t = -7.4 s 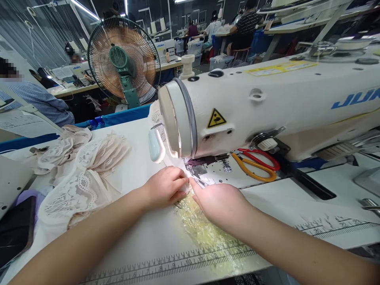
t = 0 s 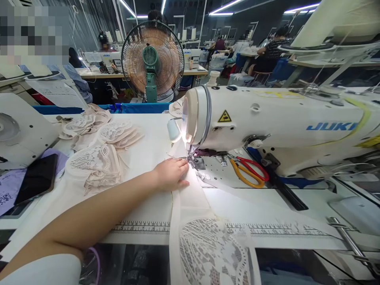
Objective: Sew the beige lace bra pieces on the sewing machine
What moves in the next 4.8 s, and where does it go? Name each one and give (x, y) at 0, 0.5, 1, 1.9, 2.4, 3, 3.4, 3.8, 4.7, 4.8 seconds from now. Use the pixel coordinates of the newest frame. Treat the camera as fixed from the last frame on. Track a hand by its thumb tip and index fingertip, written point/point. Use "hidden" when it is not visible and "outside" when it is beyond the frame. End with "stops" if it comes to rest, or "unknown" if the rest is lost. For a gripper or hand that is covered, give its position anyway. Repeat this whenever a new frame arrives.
beige lace bra piece: (208, 245) (200, 235) (190, 214) (181, 201) (177, 199) (173, 201) (173, 210) (167, 207) (164, 191) (165, 189)
left hand: (188, 184)/(190, 167) (186, 177)/(189, 169) (192, 187)/(189, 184) (195, 185)/(191, 175) (192, 182)/(186, 173) (180, 186)/(186, 170) (187, 190)/(188, 193) (186, 190)/(193, 190) (186, 176)/(192, 181) (186, 175)/(191, 178)

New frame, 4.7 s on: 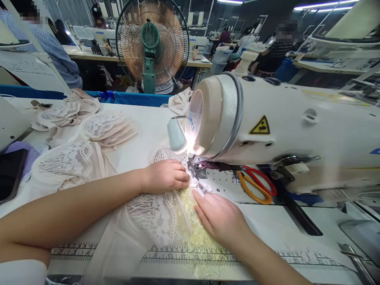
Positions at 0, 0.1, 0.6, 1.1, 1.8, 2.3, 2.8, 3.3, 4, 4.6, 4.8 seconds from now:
beige lace bra piece: (157, 202) (158, 200) (156, 189) (157, 193) (172, 198) (173, 197) (173, 196) (173, 192) (175, 182) (173, 171) (174, 170)
left hand: (184, 186)/(191, 191) (184, 184)/(190, 187) (179, 169)/(186, 171) (176, 181)/(176, 184) (176, 174)/(176, 176) (177, 181)/(178, 178) (177, 177)/(177, 176) (177, 170)/(175, 172) (172, 202)/(176, 165) (170, 178)/(170, 160) (169, 173)/(169, 157)
right hand: (199, 205)/(194, 192) (199, 205)/(193, 193) (199, 206)/(193, 192) (200, 206)/(194, 195) (190, 210)/(189, 221) (191, 212)/(185, 193) (191, 202)/(186, 184) (194, 196)/(189, 189) (202, 209)/(188, 188) (184, 196)/(188, 174) (188, 200)/(189, 178)

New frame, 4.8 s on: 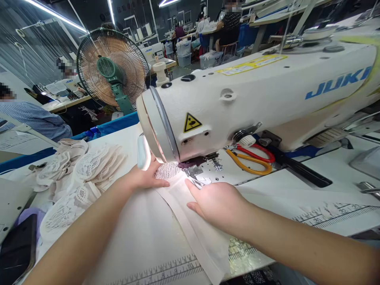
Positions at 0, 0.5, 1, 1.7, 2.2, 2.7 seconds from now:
beige lace bra piece: (172, 179) (167, 177) (166, 171) (162, 161) (146, 142) (143, 137)
left hand: (169, 184)/(164, 168) (206, 242)/(204, 215) (190, 220)/(195, 205) (179, 186)/(184, 183) (193, 216)/(194, 195) (184, 196)/(187, 189)
right hand: (194, 203)/(189, 181) (245, 231)/(229, 231) (239, 220)/(220, 220) (219, 205)/(201, 196) (213, 205)/(198, 193) (201, 198)/(191, 181)

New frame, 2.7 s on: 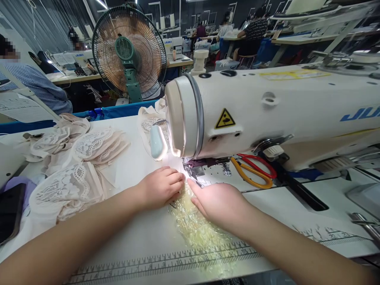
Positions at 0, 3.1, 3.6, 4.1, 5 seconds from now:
beige lace bra piece: (151, 127) (149, 116) (149, 116) hidden hidden
beige lace bra piece: (61, 188) hidden hidden (165, 249) (180, 252)

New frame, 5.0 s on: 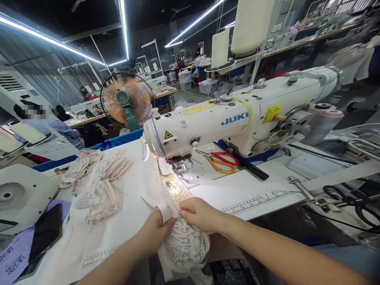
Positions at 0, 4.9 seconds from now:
beige lace bra piece: (178, 234) (203, 235)
left hand: (177, 220)/(179, 214) (176, 187)/(177, 179)

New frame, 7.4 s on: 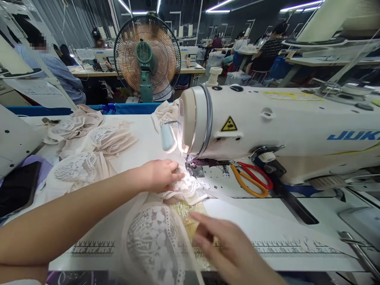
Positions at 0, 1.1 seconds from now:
beige lace bra piece: (166, 207) (163, 226)
left hand: (173, 191)/(182, 176) (180, 209)/(189, 208)
right hand: (194, 235)/(180, 212) (210, 210)/(200, 210)

